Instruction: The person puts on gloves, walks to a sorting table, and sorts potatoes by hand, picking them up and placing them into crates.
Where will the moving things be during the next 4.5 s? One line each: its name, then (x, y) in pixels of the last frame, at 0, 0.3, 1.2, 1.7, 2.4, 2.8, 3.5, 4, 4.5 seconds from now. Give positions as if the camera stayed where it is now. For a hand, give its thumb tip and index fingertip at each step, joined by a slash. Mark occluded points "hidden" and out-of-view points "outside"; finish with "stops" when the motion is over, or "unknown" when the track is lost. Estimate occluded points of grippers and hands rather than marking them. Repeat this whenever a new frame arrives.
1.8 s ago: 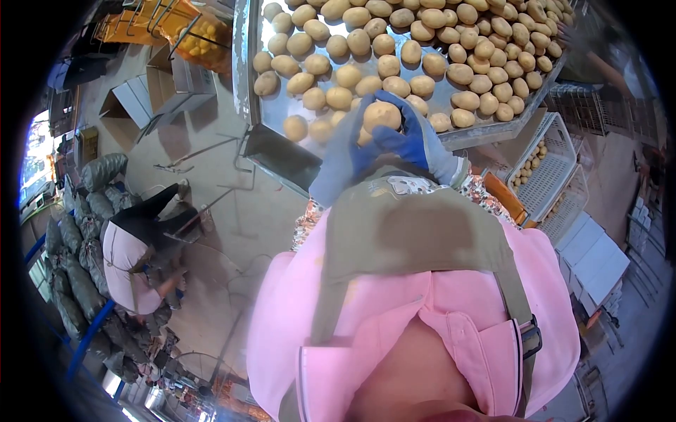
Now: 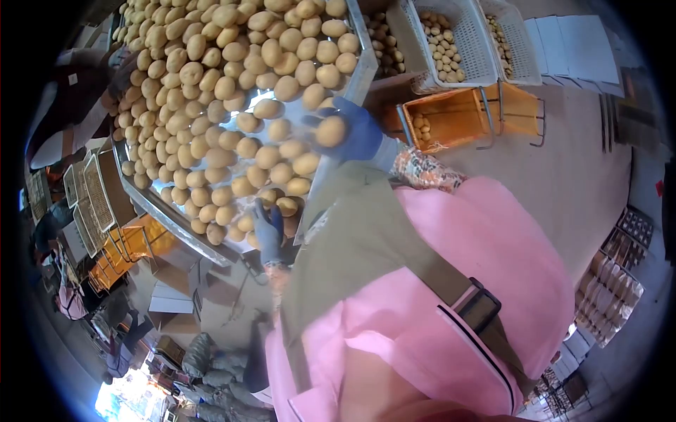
large oval potato: (331, 131) (356, 99) (344, 82) (413, 97) hidden hidden hidden hidden hidden
left hand: (277, 205)/(258, 196) (301, 159)/(291, 148) (293, 213)/(270, 211) (280, 225)/(267, 224) (292, 235)/(271, 232) (223, 223)/(206, 233) (209, 203)/(193, 211) (211, 202)/(194, 210) (241, 210)/(220, 215)
right hand: (338, 102)/(319, 110) (347, 87)/(335, 95) (342, 98)/(329, 73) (404, 106)/(402, 92) (257, 151)/(242, 152) (249, 225)/(244, 221) (162, 79)/(165, 70) (220, 151)/(209, 143) (294, 148)/(280, 142)

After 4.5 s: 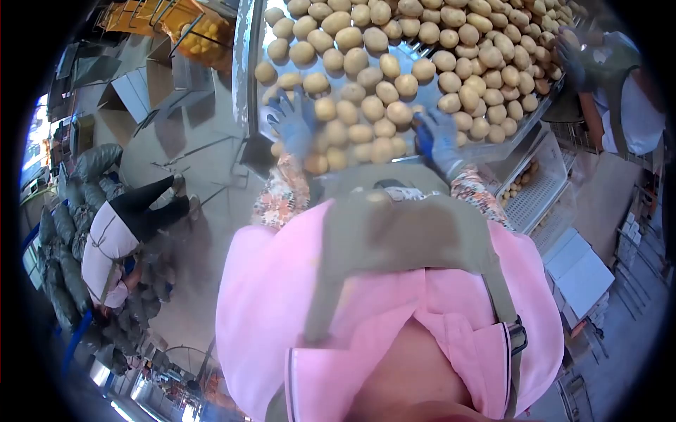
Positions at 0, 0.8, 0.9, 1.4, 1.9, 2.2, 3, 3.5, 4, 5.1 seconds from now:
left hand: (314, 107)/(294, 88) (372, 155)/(371, 130) (356, 156)/(356, 134) (384, 159)/(382, 139) (372, 153)/(363, 129) (337, 145)/(339, 133) (308, 134)/(326, 123) (316, 141)/(335, 132) (351, 160)/(350, 151) (363, 147)/(360, 134)
right hand: (420, 132)/(417, 116) (417, 150)/(422, 126) (417, 151)/(420, 129) (416, 151)/(418, 129) (424, 147)/(419, 136) (414, 126)/(411, 118) (445, 113)/(449, 100) (503, 93)/(509, 88) (538, 65)/(528, 50) (444, 115)/(455, 88)

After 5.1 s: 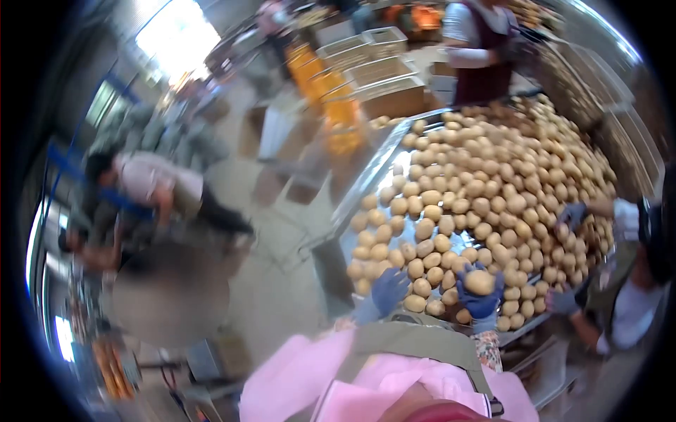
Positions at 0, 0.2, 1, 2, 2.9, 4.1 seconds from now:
large yellow potato: (480, 282) (429, 290) (423, 285) (426, 292) (463, 292) (488, 390)
left hand: (401, 287)/(404, 278) (415, 291)/(420, 273) (430, 296)/(429, 277) (431, 303)/(430, 277) (438, 303)/(447, 274) (457, 298)/(460, 299)
right hand: (464, 285)/(480, 268) (422, 295)/(434, 272) (425, 302)/(424, 279) (438, 290)/(421, 284) (446, 300)/(475, 278) (482, 384)/(494, 384)

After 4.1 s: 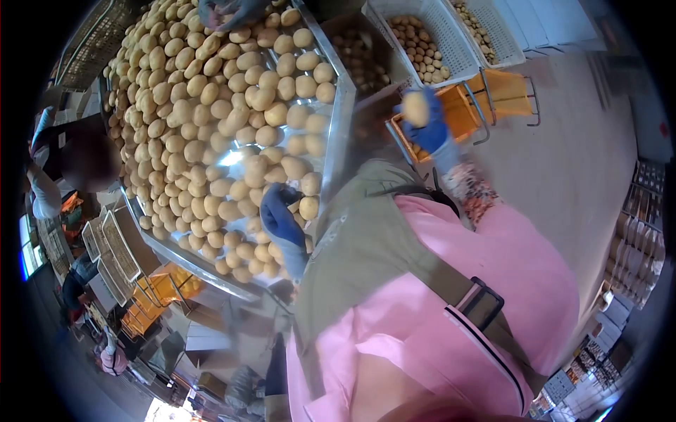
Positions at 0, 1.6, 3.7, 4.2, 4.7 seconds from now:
left hand: (275, 197)/(280, 185) (284, 241)/(277, 234) (218, 297)/(206, 291) (248, 341)/(232, 328) (257, 234)/(246, 229)
right hand: (405, 118)/(406, 101) (297, 140)/(290, 135) unknown

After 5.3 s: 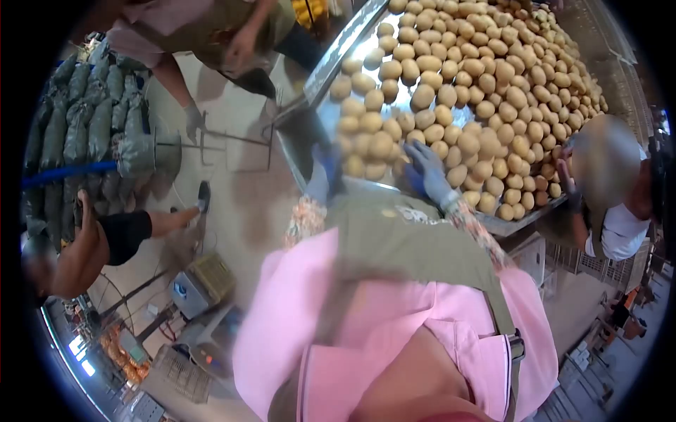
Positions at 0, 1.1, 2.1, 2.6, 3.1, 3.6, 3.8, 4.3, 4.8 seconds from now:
left hand: (334, 144)/(325, 144) (379, 139)/(366, 117) (367, 151)/(360, 127) (371, 141)/(352, 126) (338, 135)/(347, 123) (338, 140)/(350, 131) (326, 133)/(347, 123) (360, 148)/(349, 129) (355, 121)/(340, 102)
right hand: (408, 170)/(412, 146) (364, 185)/(357, 180) (420, 156)/(418, 142) (398, 162)/(396, 145) (426, 185)/(427, 171) (421, 164)/(421, 152) (392, 173)/(387, 161) (375, 176)/(369, 164) (355, 170)/(347, 157)

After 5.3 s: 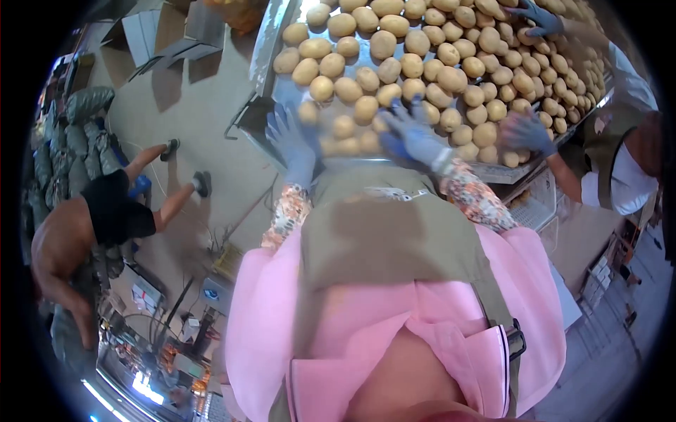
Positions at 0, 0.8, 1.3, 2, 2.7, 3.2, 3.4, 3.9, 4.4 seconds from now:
left hand: (309, 122)/(288, 103) (352, 133)/(342, 106) (337, 139)/(315, 108) (338, 133)/(314, 105) (307, 140)/(294, 119) (358, 137)/(331, 112) (359, 138)/(332, 114) (315, 139)/(296, 117) (347, 138)/(337, 111)
right hand: (388, 136)/(385, 113) (391, 137)/(379, 127) (459, 114)/(467, 96) (429, 127)/(428, 106) (427, 84)/(429, 65) (429, 39)/(414, 33) (406, 65)/(408, 45) (433, 150)/(430, 126) (393, 137)/(381, 125)

